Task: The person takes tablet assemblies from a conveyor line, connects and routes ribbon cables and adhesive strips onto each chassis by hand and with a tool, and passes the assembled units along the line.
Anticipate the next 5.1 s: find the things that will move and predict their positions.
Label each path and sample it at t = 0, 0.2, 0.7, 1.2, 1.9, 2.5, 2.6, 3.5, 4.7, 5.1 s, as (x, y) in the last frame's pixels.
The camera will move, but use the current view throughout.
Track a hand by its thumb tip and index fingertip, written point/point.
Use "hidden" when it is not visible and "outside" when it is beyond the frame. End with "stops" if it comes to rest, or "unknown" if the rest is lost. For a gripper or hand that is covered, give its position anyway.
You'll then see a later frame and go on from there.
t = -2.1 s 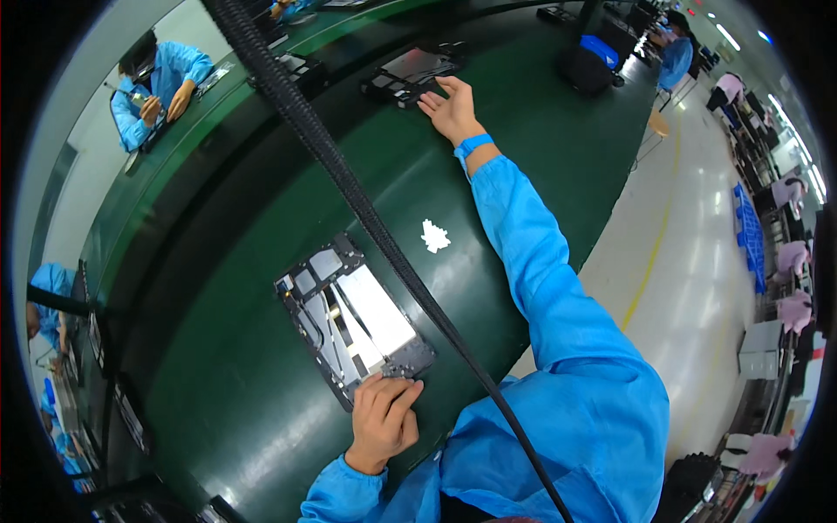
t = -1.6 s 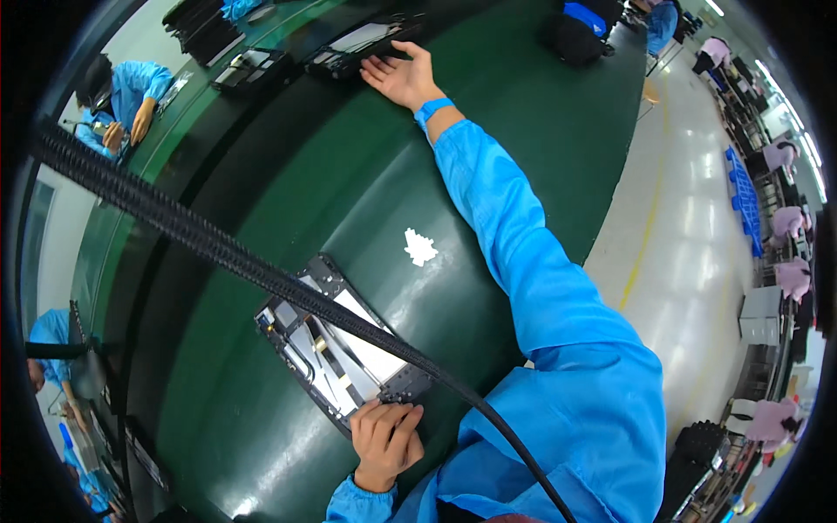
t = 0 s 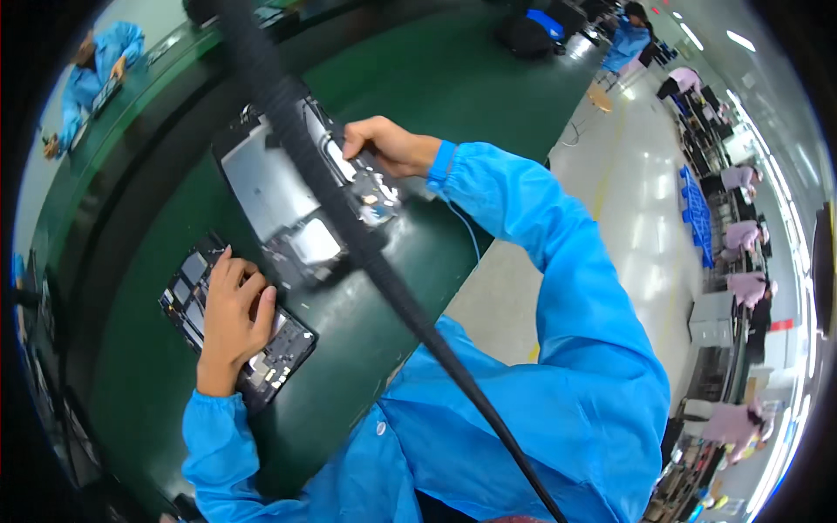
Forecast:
tablet assembly with black frame and silver back: (238, 322) (222, 350) (209, 348) stops
tablet assembly with black frame and silver back: (301, 183) (338, 274) (339, 313) (333, 294) (339, 258) (296, 263) (282, 268) (282, 252) stops
left hand: (270, 293)/(263, 287) (267, 329)/(256, 323) (317, 336)/(310, 330) (385, 379)/(379, 342) (273, 275)/(262, 256) (238, 280)/(238, 246) (269, 304)/(255, 280) (324, 340)/(324, 338) (283, 304)/(289, 299) (305, 302)/(307, 295)
right hand: (342, 147)/(335, 155) (369, 248)/(354, 250) (393, 296)/(426, 272) (311, 221)/(297, 208) (409, 280)/(435, 266) (337, 350)/(319, 343) (319, 265)/(313, 260) (293, 298)/(290, 286) (316, 318)/(294, 261) (346, 314)/(326, 307)

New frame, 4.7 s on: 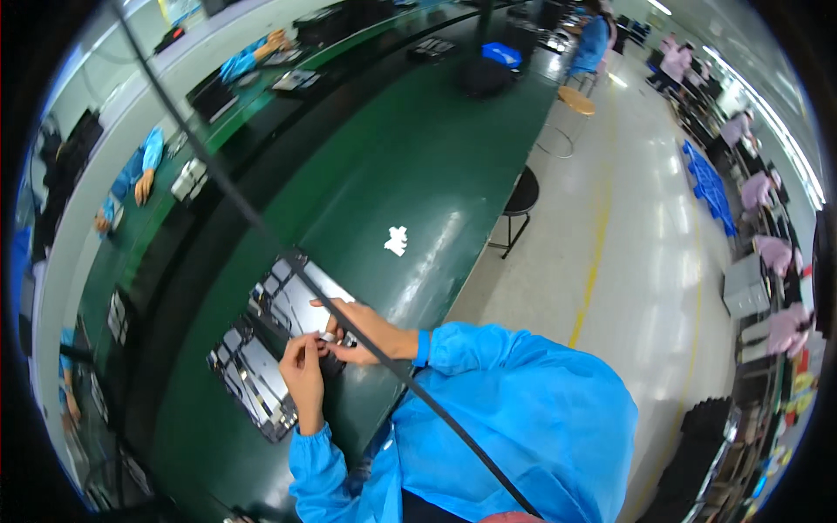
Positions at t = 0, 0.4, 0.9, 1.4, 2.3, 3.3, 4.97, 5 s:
left hand: (310, 339)/(315, 336) (325, 336)/(327, 330) (331, 341)/(324, 327) (327, 330)/(324, 326) (336, 352)/(335, 349) (338, 276)/(336, 275) (354, 338)/(350, 327) (355, 338)/(350, 327)
right hand: (335, 347)/(313, 305) (358, 342)/(340, 337) (355, 339)/(344, 337) (355, 339)/(345, 337) (312, 308)/(311, 301) (361, 337)/(345, 334) (373, 338)/(371, 330) (373, 338)/(370, 330)

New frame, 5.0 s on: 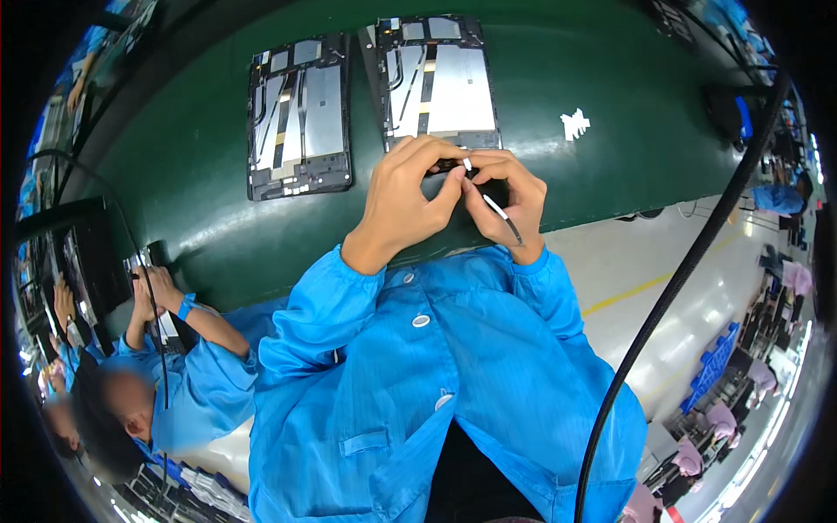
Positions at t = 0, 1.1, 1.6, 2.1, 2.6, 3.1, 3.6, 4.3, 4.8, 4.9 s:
left hand: (452, 169)/(459, 153) (467, 114)/(462, 114) (558, 107)/(558, 96) (532, 69)/(541, 65) (416, 180)/(436, 163) (427, 162)/(446, 140) (432, 159)/(451, 129) (432, 154)/(451, 133) (430, 135)/(446, 114) (430, 133)/(447, 110)
right hand: (465, 184)/(474, 175) (469, 185)/(460, 177) (457, 184)/(450, 174) (465, 175)/(458, 160) (479, 131)/(471, 113) (451, 97)/(455, 84) (448, 96)/(452, 84) (451, 96)/(455, 75) (479, 74)/(480, 50) (480, 71)/(482, 49)

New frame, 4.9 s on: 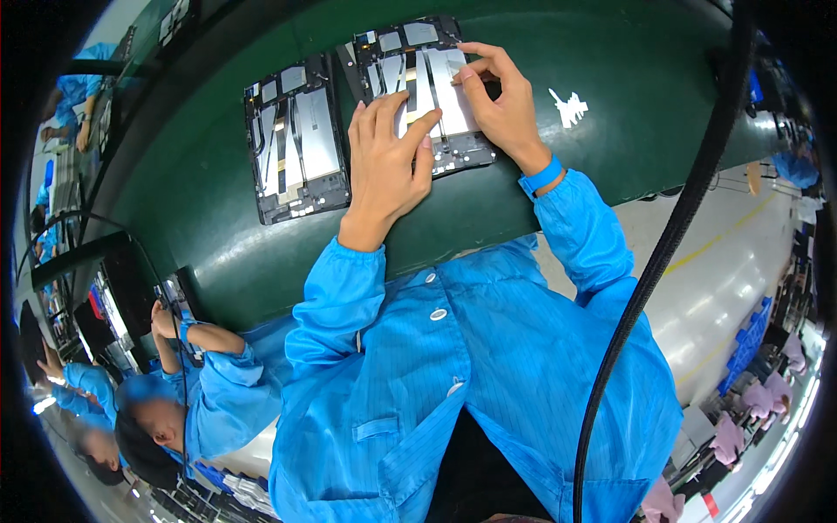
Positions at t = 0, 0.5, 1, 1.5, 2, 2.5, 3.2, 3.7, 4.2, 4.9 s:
tablet assembly with black frame and silver back: (420, 97) (420, 97) (420, 97) (420, 97) (420, 97) (420, 97) (420, 97) (420, 97) (420, 97) (357, 103)
tablet assembly with black frame and silver back: hidden hidden hidden outside outside outside outside outside (533, 20) (545, 130)
left hand: (423, 140)/(436, 115) (417, 160)/(439, 135) (412, 153)/(433, 139) (442, 191)/(427, 137) (428, 180)/(423, 134) (481, 211)/(502, 195) (408, 246)/(417, 234) (392, 242)/(397, 234) (417, 244)/(422, 232) (430, 148)/(421, 129)
right hand: (464, 71)/(462, 48) (469, 72)/(467, 49) (469, 74)/(466, 53) (473, 71)/(473, 49) (480, 78)/(481, 46) (477, 52)/(473, 27) outside outside (579, 22)/(572, 22) (605, 134)/(584, 96)

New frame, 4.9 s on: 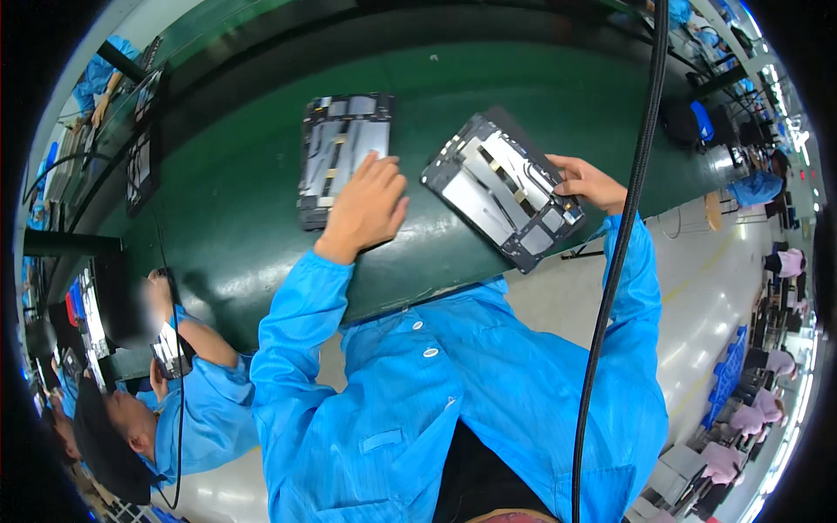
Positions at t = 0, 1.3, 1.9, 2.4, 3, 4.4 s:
tablet assembly with black frame and silver back: (348, 160) (285, 203) stops
tablet assembly with black frame and silver back: (504, 188) (456, 208) stops
left hand: (405, 204)/(399, 186) (426, 237)/(430, 228) (442, 263)/(446, 250) (451, 266)/(452, 257) (454, 217)/(448, 215) (438, 268)/(451, 254)
right hand: (558, 188)/(541, 158) (462, 211)/(475, 210) (475, 291)/(475, 279) (465, 284)/(467, 274) (468, 294)/(465, 278) (456, 219)/(459, 213)

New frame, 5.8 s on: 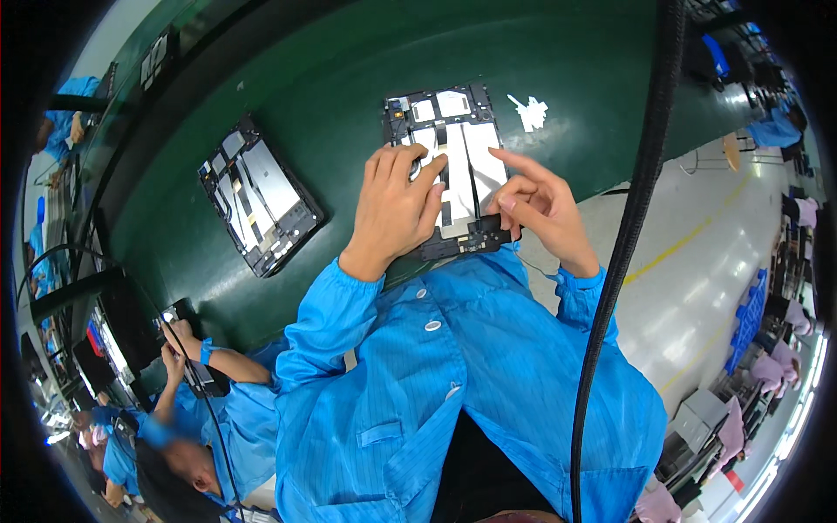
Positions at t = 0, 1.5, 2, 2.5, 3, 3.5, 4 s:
left hand: (436, 188)/(442, 162) (431, 185)/(441, 151) (432, 188)/(439, 155) (433, 240)/(451, 229) (475, 239)/(479, 230) (482, 232)/(473, 226) (478, 221)/(470, 217)
right hand: (502, 198)/(492, 149) (506, 210)/(499, 211) (501, 206)/(495, 208) (504, 242)/(507, 240) (499, 243)/(507, 241) (498, 244)/(500, 243) (482, 237)/(501, 221)

